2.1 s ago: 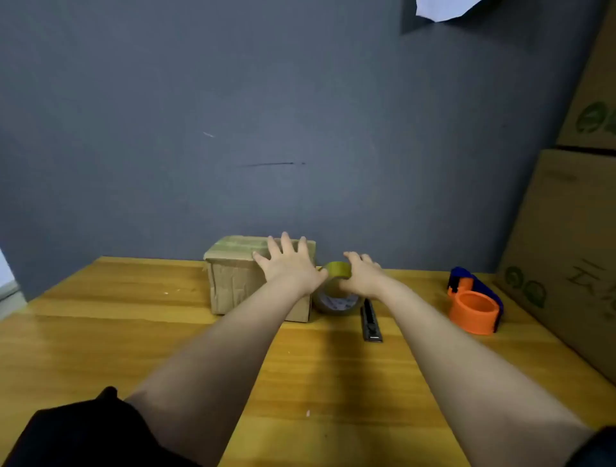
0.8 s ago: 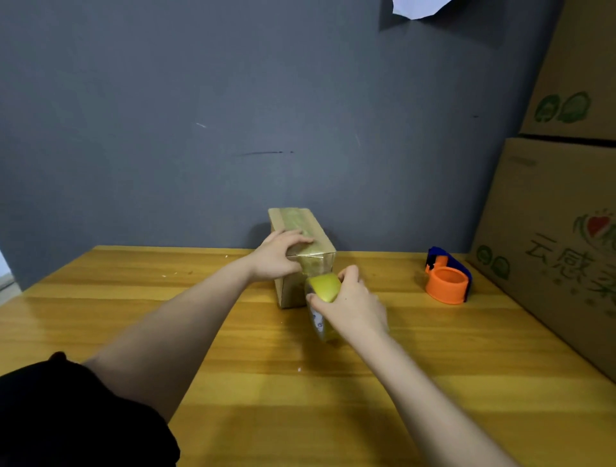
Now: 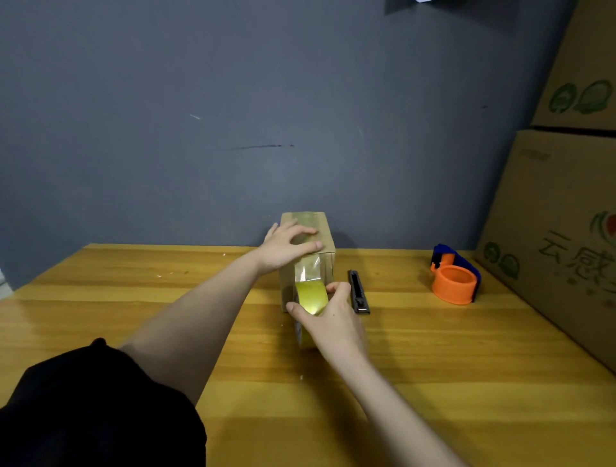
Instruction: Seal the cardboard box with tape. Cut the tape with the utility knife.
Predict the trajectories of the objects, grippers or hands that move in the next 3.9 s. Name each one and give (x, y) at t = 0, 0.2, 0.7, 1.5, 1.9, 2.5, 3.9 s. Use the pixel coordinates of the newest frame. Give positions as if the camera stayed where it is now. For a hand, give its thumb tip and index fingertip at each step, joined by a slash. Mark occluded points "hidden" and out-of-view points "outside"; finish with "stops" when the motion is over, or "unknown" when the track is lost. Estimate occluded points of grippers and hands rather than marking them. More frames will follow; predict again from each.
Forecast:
small cardboard box: (308, 258) (308, 260) (307, 272) stops
yellowish tape roll: (311, 312) (311, 316) (310, 337) stops
black utility knife: (358, 292) (358, 292) (358, 292) (358, 292) (358, 292) (363, 288) (385, 316)
left hand: (325, 243)/(319, 231) (326, 250)/(320, 231) (327, 263)/(321, 242) (311, 224)/(311, 222) (374, 241)/(384, 234) (376, 312)/(360, 288) (383, 319)/(383, 315)
right hand: (286, 300)/(325, 289) (286, 303)/(326, 293) (288, 321)/(326, 310) (336, 290)/(337, 309) (396, 271)/(392, 278) (399, 303)/(379, 301) (389, 319)/(379, 319)

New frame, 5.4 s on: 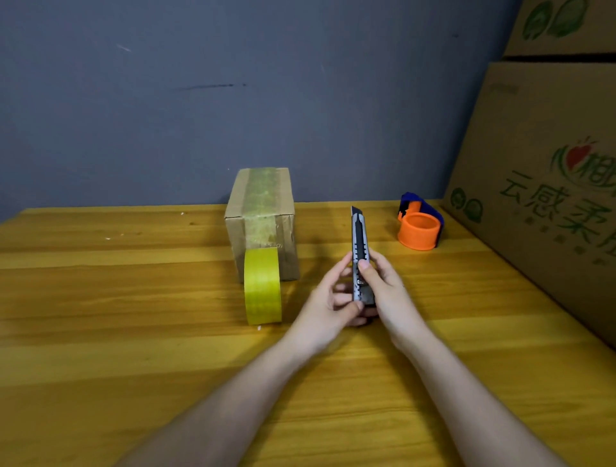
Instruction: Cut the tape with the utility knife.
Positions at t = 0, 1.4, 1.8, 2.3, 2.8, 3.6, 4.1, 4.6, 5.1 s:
yellowish tape roll: (263, 286) (263, 286) (263, 286) (261, 287) (262, 288) (263, 288) (262, 288) (261, 290) (281, 297)
black utility knife: (361, 257) (356, 251) (309, 238) (299, 243) (293, 244) (280, 246) (292, 247) (319, 253) (368, 263)
left hand: (362, 305)/(352, 249) (348, 293)/(356, 259) (259, 243)/(253, 209) (264, 253)/(232, 198) (264, 260)/(231, 203) (265, 257)/(232, 202) (264, 258)/(231, 203) (261, 262)/(228, 204) (290, 261)/(278, 245)
right hand: (357, 259)/(350, 249) (355, 245)/(348, 251) (313, 230)/(304, 235) (306, 234)/(297, 240) (309, 253)/(306, 241) (293, 248)/(288, 229) (313, 251)/(316, 240) (328, 254)/(329, 242) (365, 260)/(359, 250)

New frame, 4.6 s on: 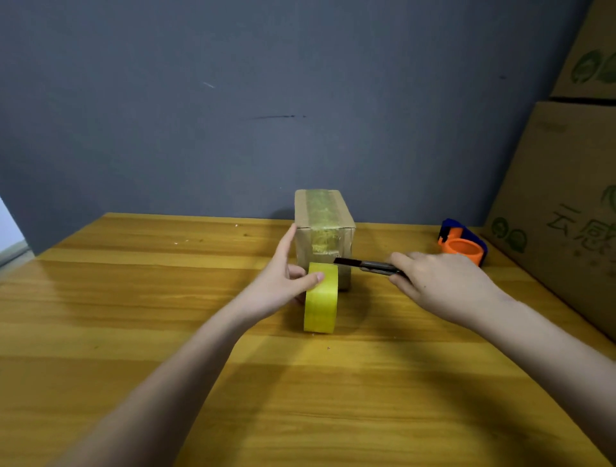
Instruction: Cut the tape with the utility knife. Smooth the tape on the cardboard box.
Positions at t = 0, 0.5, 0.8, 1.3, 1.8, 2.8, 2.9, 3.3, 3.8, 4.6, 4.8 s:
small cardboard box: (324, 234) (324, 234) (324, 234) (324, 234) (324, 234) (324, 234) (324, 234) (322, 238) (327, 238) (328, 257) (330, 266)
yellowish tape roll: (321, 298) (344, 308) (401, 295) (404, 305) (408, 297) (418, 307) stops
black utility knife: (381, 268) (423, 280) (434, 291) (451, 305) (456, 310) (469, 325) stops
left hand: (324, 272)/(296, 220) (349, 274)/(338, 259) (409, 281)/(388, 255) (425, 347)/(430, 310) (436, 343)/(436, 306) (309, 217)/(322, 202) (302, 211)/(318, 197) (306, 223)/(326, 211) (309, 231)/(331, 219) (317, 239)/(332, 230) (313, 246)/(338, 239)
right hand: (385, 270)/(384, 260) (418, 278)/(410, 269) (433, 302)/(434, 287) (452, 310)/(460, 300) (455, 316)/(467, 303) (332, 257)/(330, 270) (327, 252)/(322, 265) (324, 247)/(319, 255) (333, 253)/(325, 264) (335, 266)/(326, 274) (337, 283)/(328, 292)

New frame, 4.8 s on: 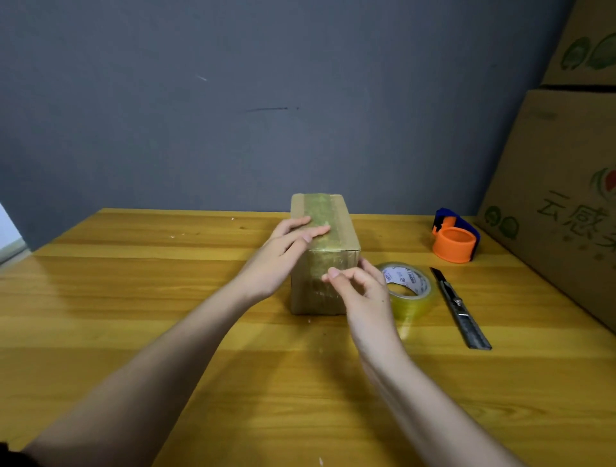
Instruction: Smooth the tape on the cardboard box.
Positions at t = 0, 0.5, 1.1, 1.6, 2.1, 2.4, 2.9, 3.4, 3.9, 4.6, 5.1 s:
left hand: (308, 234)/(332, 227) (324, 252)/(332, 227) (325, 268)/(332, 225) (323, 274)/(331, 224) (319, 278)/(327, 225) (320, 278)/(329, 225) (330, 262)/(333, 227) (335, 256)/(332, 227) (332, 280)/(329, 226) (327, 261)/(324, 222) (322, 283)/(323, 223)
right hand: (331, 270)/(323, 278) (328, 276)/(321, 286) (328, 272)/(324, 284) (331, 275)/(336, 297) (323, 248)/(325, 220) (324, 257)/(329, 222) (331, 275)/(333, 224) (337, 247)/(334, 226) (332, 274)/(336, 227) (328, 255)/(335, 231) (324, 278)/(335, 228)

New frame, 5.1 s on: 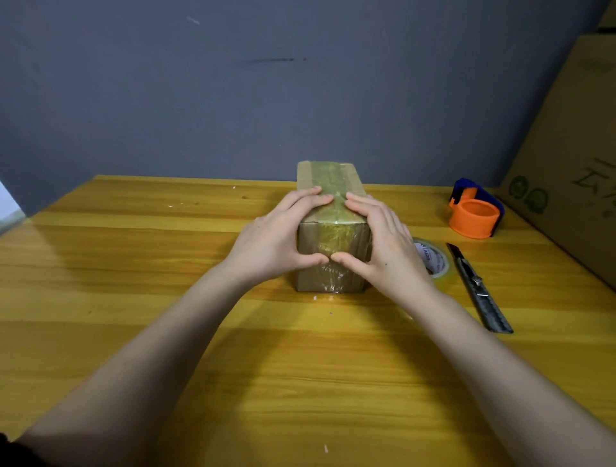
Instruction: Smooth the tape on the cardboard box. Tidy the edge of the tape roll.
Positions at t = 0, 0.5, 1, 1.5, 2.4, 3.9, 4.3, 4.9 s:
small cardboard box: (332, 226) (330, 227) (330, 227) (331, 226) (322, 214) stops
yellowish tape roll: (432, 263) (432, 263) (432, 263) (432, 263) (432, 263) (438, 265) (431, 254) (417, 265)
left hand: (330, 260)/(333, 193) (329, 223)/(333, 193) (331, 255)/(333, 193) (328, 256)/(333, 193) (314, 239)/(317, 182) (432, 293)/(427, 256) (431, 278)/(431, 257) (408, 263)/(427, 257)
right hand: (332, 255)/(345, 200) (334, 219)/(344, 206) (327, 246)/(346, 201) (335, 246)/(343, 196) (325, 229)/(331, 186) (451, 232)/(435, 227) (434, 245)/(446, 223) (406, 267)/(410, 230)

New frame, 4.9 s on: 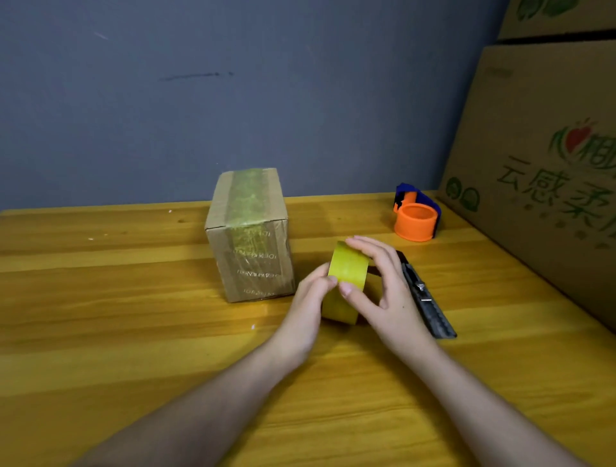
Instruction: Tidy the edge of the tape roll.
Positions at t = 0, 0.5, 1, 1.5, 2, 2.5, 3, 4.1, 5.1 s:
left hand: (342, 278)/(363, 269) (337, 274)/(355, 269) (330, 267)/(355, 270) (327, 269)/(354, 271) (336, 275)/(359, 265) (332, 276)/(358, 266) (364, 278)/(363, 258) (351, 303)/(346, 273) (350, 311)/(342, 283)
right hand: (340, 282)/(343, 242) (331, 295)/(338, 246) (329, 296)/(338, 245) (329, 296)/(337, 247) (332, 295)/(340, 244) (332, 295)/(341, 243) (335, 290)/(344, 242) (337, 283)/(345, 264) (361, 266)/(364, 262)

